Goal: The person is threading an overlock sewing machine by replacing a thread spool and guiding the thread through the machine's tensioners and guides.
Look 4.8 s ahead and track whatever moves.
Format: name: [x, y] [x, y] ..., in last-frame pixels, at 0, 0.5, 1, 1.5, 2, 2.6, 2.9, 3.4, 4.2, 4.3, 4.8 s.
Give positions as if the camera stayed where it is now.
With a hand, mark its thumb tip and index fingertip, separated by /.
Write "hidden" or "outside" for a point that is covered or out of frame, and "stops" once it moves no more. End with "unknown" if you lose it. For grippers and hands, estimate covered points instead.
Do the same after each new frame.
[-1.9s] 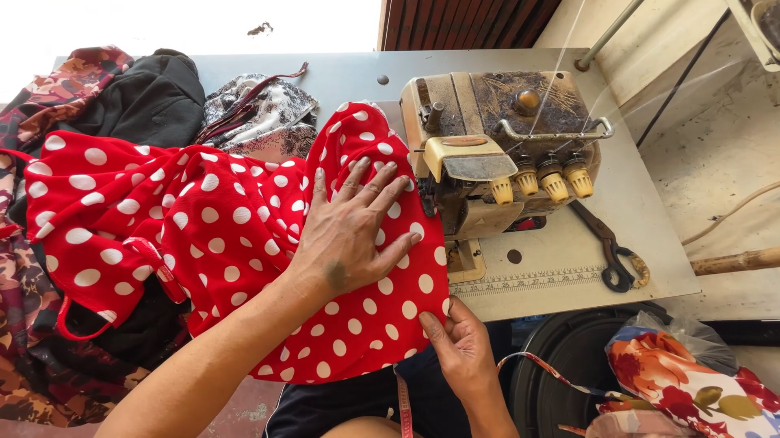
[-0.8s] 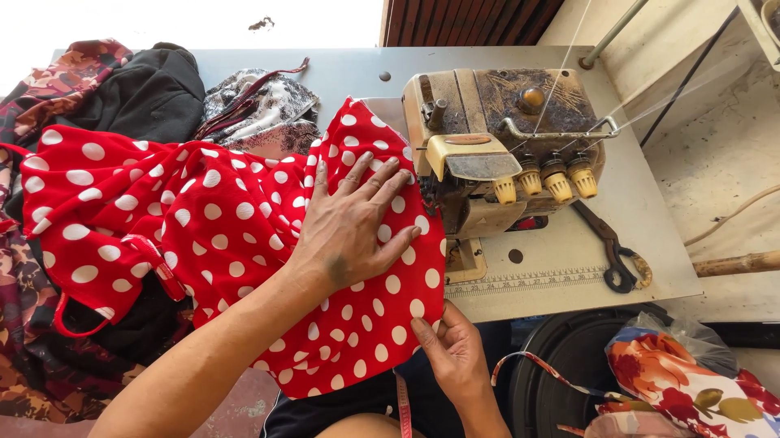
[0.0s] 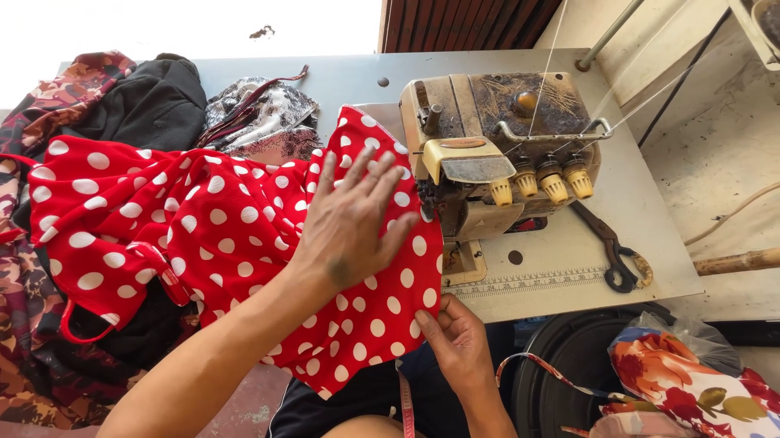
red polka-dot dress: [246, 234] [245, 229] [236, 227] [259, 255] [240, 238] [245, 232] stops
left hand: [414, 212]/[399, 160] [416, 223]/[399, 160] [370, 215]/[343, 158] [105, 183]/[86, 183] [419, 250]/[410, 193] [414, 222]/[397, 164] [406, 193]/[379, 135] [418, 249]/[410, 187] [409, 200]/[390, 152] [413, 213]/[401, 178] [419, 238]/[405, 182]
right hand: [419, 316]/[416, 307] [420, 317]/[421, 312] [416, 297]/[412, 289] [433, 325]/[425, 291] [415, 336]/[405, 315] [415, 316]/[409, 302] [417, 290]/[415, 284] [427, 322]/[423, 322] [428, 297]/[428, 287] [428, 301]/[425, 293] [428, 299]/[430, 298]

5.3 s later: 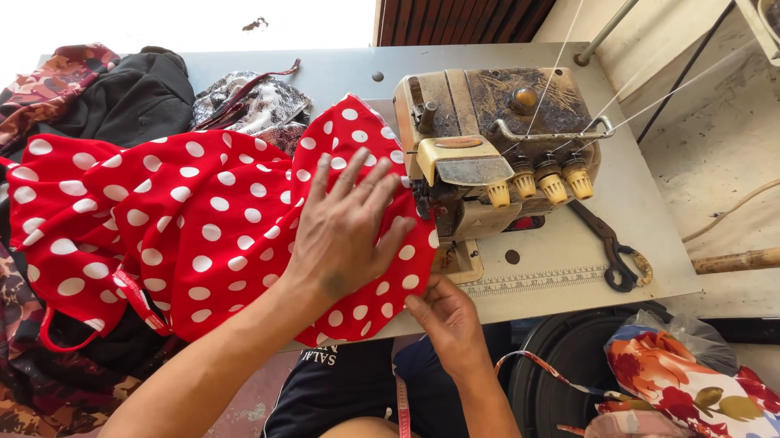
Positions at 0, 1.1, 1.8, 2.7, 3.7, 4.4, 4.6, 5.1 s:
red polka-dot dress: [239, 230] [234, 229] [306, 249] [233, 232] stops
left hand: [411, 222]/[394, 174] [407, 211]/[386, 152] [282, 213]/[273, 166] [414, 247]/[405, 187] [416, 246]/[405, 180] [401, 183]/[371, 129] [417, 236]/[403, 186] [408, 218]/[390, 155]
right hand: [410, 299]/[405, 280] [414, 301]/[415, 298] [404, 334]/[402, 311] [416, 346]/[412, 336] [422, 340]/[420, 332] [417, 297]/[416, 290] [408, 309]/[407, 295] [415, 302]/[413, 294]

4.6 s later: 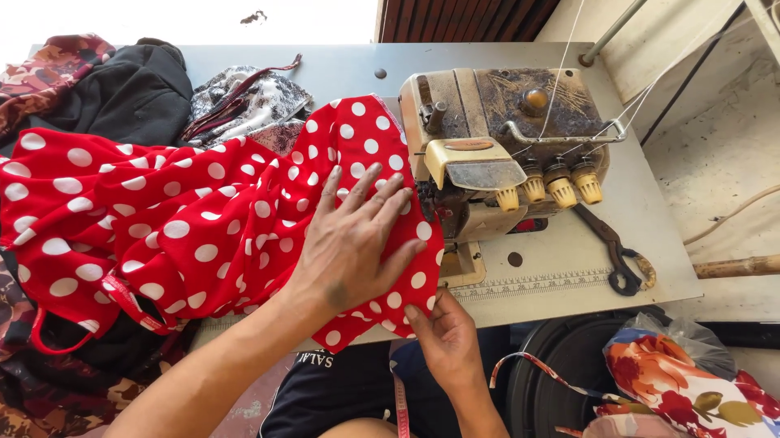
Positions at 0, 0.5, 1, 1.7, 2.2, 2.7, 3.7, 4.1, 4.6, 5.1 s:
red polka-dot dress: [234, 227] [234, 227] [236, 208] [229, 247] [235, 241] [232, 242] [233, 238] [234, 240] [236, 237] [233, 212]
left hand: [421, 238]/[407, 186] [412, 219]/[394, 155] [301, 275]/[276, 219] [414, 258]/[411, 212] [418, 241]/[399, 176] [408, 214]/[389, 163] [401, 199]/[377, 144] [420, 254]/[406, 186] [411, 219]/[392, 155] [279, 292]/[253, 239]
right hand: [410, 311]/[409, 297] [417, 304]/[414, 295] [391, 301]/[390, 285] [409, 341]/[399, 325] [420, 336]/[416, 334] [401, 320]/[397, 303] [409, 303]/[404, 290] [417, 346]/[410, 321] [422, 312]/[422, 309] [371, 320]/[363, 301]

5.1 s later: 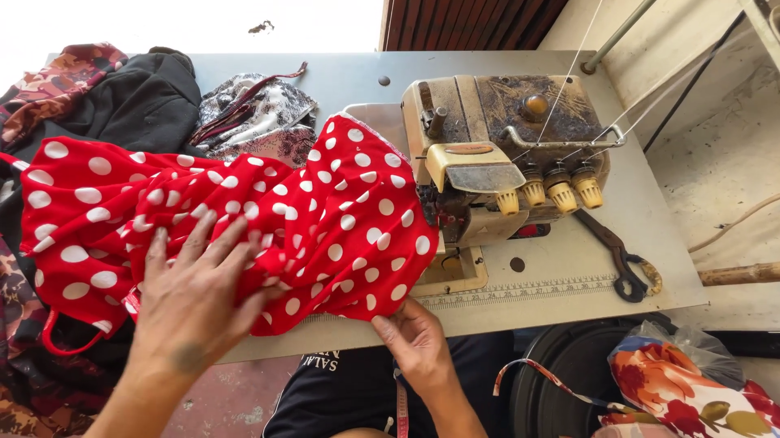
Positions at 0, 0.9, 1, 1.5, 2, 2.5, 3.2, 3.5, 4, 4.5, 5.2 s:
red polka-dot dress: [244, 213] [245, 253] [246, 252] [246, 249] [247, 249] [246, 245] [246, 245] [247, 243] [242, 228] [246, 243] [243, 241]
left hand: [287, 292]/[263, 240] [427, 262]/[421, 216] [424, 263]/[419, 214] [422, 227]/[403, 171] [421, 254]/[415, 198] [415, 216]/[400, 158] [425, 255]/[414, 192] [419, 227]/[399, 162] [346, 279]/[321, 221] [414, 267]/[413, 214] [405, 206]/[384, 147]
right hand: [377, 321]/[369, 302] [413, 337]/[412, 326] [413, 343]/[407, 332] [419, 320]/[418, 318] [418, 339]/[410, 325] [418, 314]/[415, 308] [420, 334]/[417, 328] [425, 316]/[420, 312] [413, 328]/[406, 311] [409, 340]/[403, 317] [417, 305]/[415, 301]

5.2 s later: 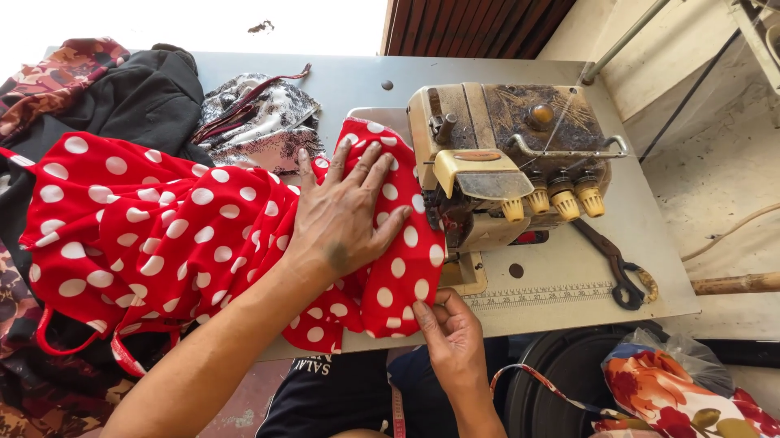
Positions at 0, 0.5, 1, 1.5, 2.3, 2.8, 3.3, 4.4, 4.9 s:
red polka-dot dress: [244, 241] [247, 239] [247, 242] [248, 241] [240, 222] [238, 247] [233, 246] [247, 254] [243, 250]
left hand: [408, 209]/[388, 150] [422, 261]/[417, 198] [416, 217]/[396, 161] [430, 264]/[418, 210] [348, 279]/[313, 213] [220, 207]/[190, 174] [337, 288]/[319, 296] [424, 265]/[423, 216] [412, 216]/[399, 165]
right hand: [416, 308]/[414, 304] [418, 334]/[417, 338] [427, 299]/[425, 294] [447, 322]/[441, 324] [432, 288]/[426, 280] [412, 318]/[411, 318] [386, 311]/[381, 277] [428, 345]/[425, 341] [417, 309]/[417, 308]

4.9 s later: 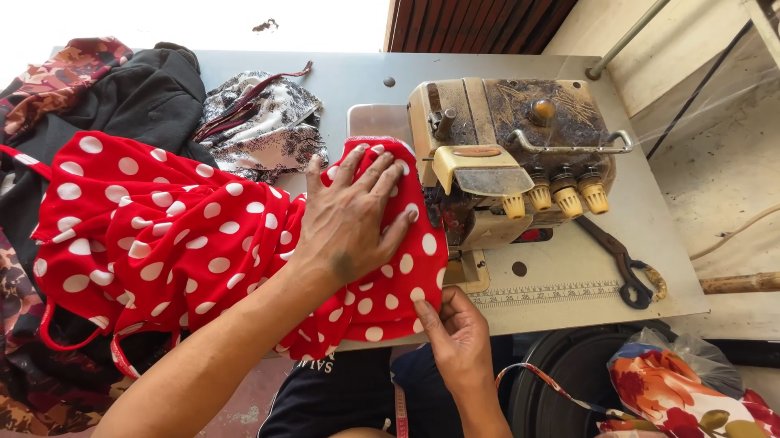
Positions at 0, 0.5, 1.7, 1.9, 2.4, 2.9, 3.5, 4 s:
left hand: [413, 212]/[400, 160] [423, 253]/[412, 192] [388, 246]/[352, 181] [319, 295]/[303, 269] [370, 253]/[381, 207] [436, 250]/[418, 188] [418, 218]/[403, 168] [425, 242]/[412, 179]
right hand: [418, 305]/[419, 305] [407, 318]/[414, 315] [371, 303]/[366, 295] [384, 318]/[374, 313] [427, 337]/[412, 321] [442, 336]/[435, 337] [399, 322]/[383, 299] [424, 346]/[417, 341]

